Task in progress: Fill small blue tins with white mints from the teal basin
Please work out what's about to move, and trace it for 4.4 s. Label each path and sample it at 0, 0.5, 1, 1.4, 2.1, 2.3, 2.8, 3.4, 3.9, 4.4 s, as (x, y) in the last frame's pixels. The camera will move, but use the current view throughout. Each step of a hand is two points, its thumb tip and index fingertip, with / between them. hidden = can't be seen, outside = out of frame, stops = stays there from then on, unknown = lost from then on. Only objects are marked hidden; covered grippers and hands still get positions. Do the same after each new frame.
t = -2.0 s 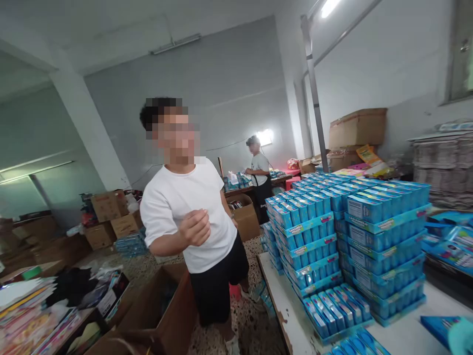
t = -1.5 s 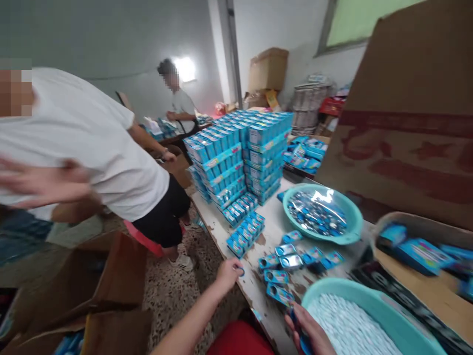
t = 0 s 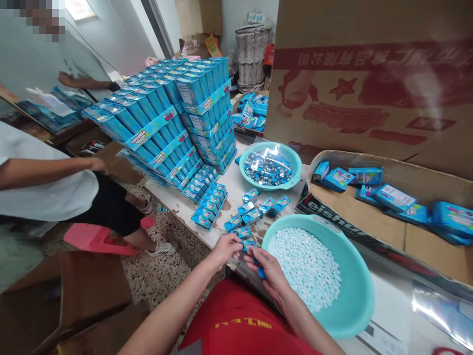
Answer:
small blue tin: (249, 245) (249, 245) (252, 253) (249, 246) (249, 246) (249, 246) (249, 246) (249, 246) (240, 244) (240, 241)
bunch of round blue lids: (261, 272) (270, 274) (265, 275) (268, 279) (274, 271) (272, 271) (280, 254) hidden hidden hidden
left hand: (242, 245)/(242, 245) (236, 234)/(235, 222) (250, 250)/(252, 244) (235, 242)/(237, 239) unknown
right hand: (251, 250)/(250, 249) (256, 250)/(257, 247) (255, 251)/(253, 246) (259, 253)/(256, 254) (269, 253)/(268, 252) (267, 254)/(267, 253) (275, 240)/(279, 241) (271, 171)/(268, 170) (247, 236)/(249, 229) (238, 250)/(243, 225)

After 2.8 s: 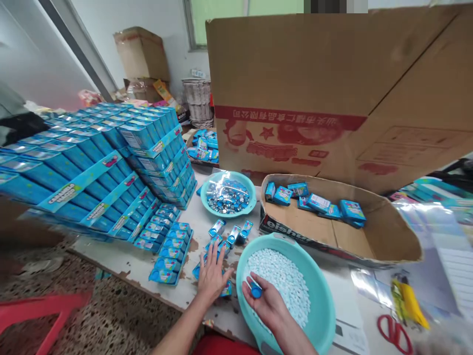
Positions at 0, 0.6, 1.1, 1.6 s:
small blue tin: (226, 289) (226, 289) (215, 294) (214, 291)
left hand: (229, 267)/(224, 246) (232, 274)/(223, 249) (196, 237)/(199, 229) (206, 215)/(206, 212)
right hand: (248, 275)/(251, 275) (232, 202)/(229, 201) (221, 279)/(221, 269) (213, 301)/(215, 266)

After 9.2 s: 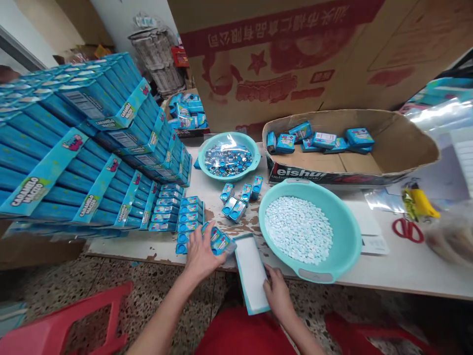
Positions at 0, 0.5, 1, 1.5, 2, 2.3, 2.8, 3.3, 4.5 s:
blue cardboard display tray: (251, 273) (248, 275) (244, 270) (242, 270) (244, 267) (243, 267) (222, 236) (223, 228) (222, 228)
small blue tin: (224, 248) (249, 251) (241, 255) (241, 255) (241, 255) (241, 255) (226, 261) (231, 252) (229, 255)
small blue tin: (218, 240) (247, 240) (239, 243) (239, 243) (239, 243) (239, 243) (223, 248) (229, 239) (231, 243)
small blue tin: (211, 232) (243, 231) (236, 232) (236, 232) (236, 232) (236, 232) (221, 236) (225, 229) (228, 232)
small blue tin: (238, 211) (238, 211) (238, 211) (236, 203) (231, 212) (224, 205) (219, 222) (222, 217) (218, 219)
small blue tin: (230, 206) (230, 206) (229, 205) (228, 205) (227, 204) (221, 198) (217, 212) stops
small blue tin: (227, 192) (227, 192) (227, 192) (226, 191) (222, 197) (217, 192) (216, 203) stops
left hand: (228, 249)/(217, 221) (245, 258)/(250, 227) (239, 219)/(233, 189) (238, 213)/(231, 188) (228, 218)/(226, 193) (225, 210)/(222, 187) (215, 264)/(221, 229) (221, 255)/(235, 226) (223, 258)/(214, 236)
right hand: (267, 282)/(262, 264) (263, 271)/(256, 262) (247, 265)/(254, 243) (250, 259)/(251, 241) (251, 258)/(250, 237) (251, 252)/(247, 237) (238, 242)/(233, 231) (239, 250)/(236, 234) (228, 238)/(235, 222)

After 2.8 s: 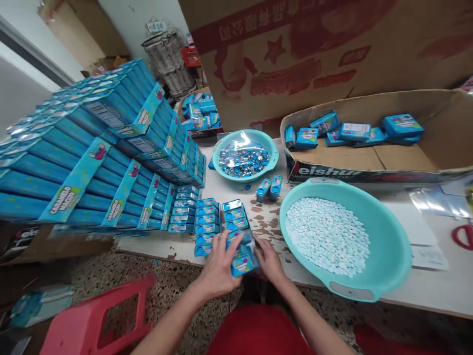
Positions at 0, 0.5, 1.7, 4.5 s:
teal basin of white mints: (344, 238) (344, 238) (344, 238) (326, 233)
small blue tin: (245, 264) (249, 254) (246, 257) hidden
small blue tin: (241, 250) (246, 240) (248, 244) hidden
left hand: (234, 269)/(240, 233) (239, 258)/(254, 229) (242, 261)/(231, 238) unknown
right hand: (256, 245)/(250, 233) (258, 253)/(254, 236) (246, 242)/(253, 224) (376, 270)/(366, 256)

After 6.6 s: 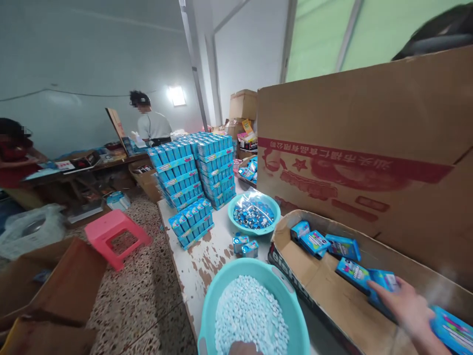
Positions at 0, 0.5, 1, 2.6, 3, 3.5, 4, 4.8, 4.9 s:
blue tin with round opening: hidden hidden hidden (267, 327) (265, 334) (256, 336) (257, 328) (282, 337) (280, 336)
handful of white mints: hidden hidden (243, 337) (245, 332) (238, 307) (243, 312) (244, 308) hidden hidden
left hand: outside outside (255, 318)/(255, 328) (253, 306)/(251, 312) (246, 283)/(243, 292) (248, 279)/(245, 293) (249, 278)/(247, 290) (247, 287)/(247, 291) (261, 332)/(259, 324)

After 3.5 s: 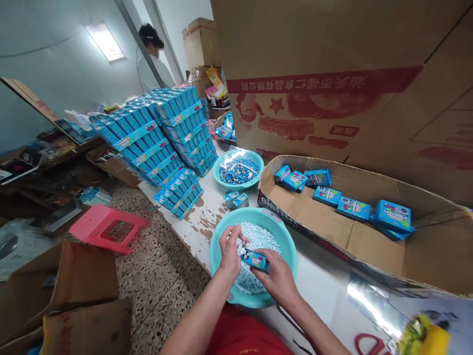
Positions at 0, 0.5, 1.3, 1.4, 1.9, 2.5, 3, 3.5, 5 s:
blue tin with round opening: (255, 260) (255, 255) (274, 254) (273, 254) (274, 248) (284, 247) (264, 264) (261, 259) (257, 255)
handful of white mints: hidden hidden hidden hidden hidden (241, 254) (248, 246) (247, 244) (248, 242)
left hand: (241, 224)/(241, 235) (241, 223)/(242, 232) (242, 231)/(243, 233) (259, 256)/(257, 252) (250, 285)/(251, 278) (245, 241)/(245, 246) (244, 225)/(247, 234) (248, 225)/(248, 234) (245, 230)/(243, 229)
right hand: (256, 265)/(253, 251) (253, 262)/(252, 247) (267, 258)/(270, 245) (269, 258)/(272, 245) (269, 251)/(275, 242) (277, 250)/(285, 242) (258, 265)/(263, 257) (256, 265)/(260, 254) (252, 258)/(256, 248)

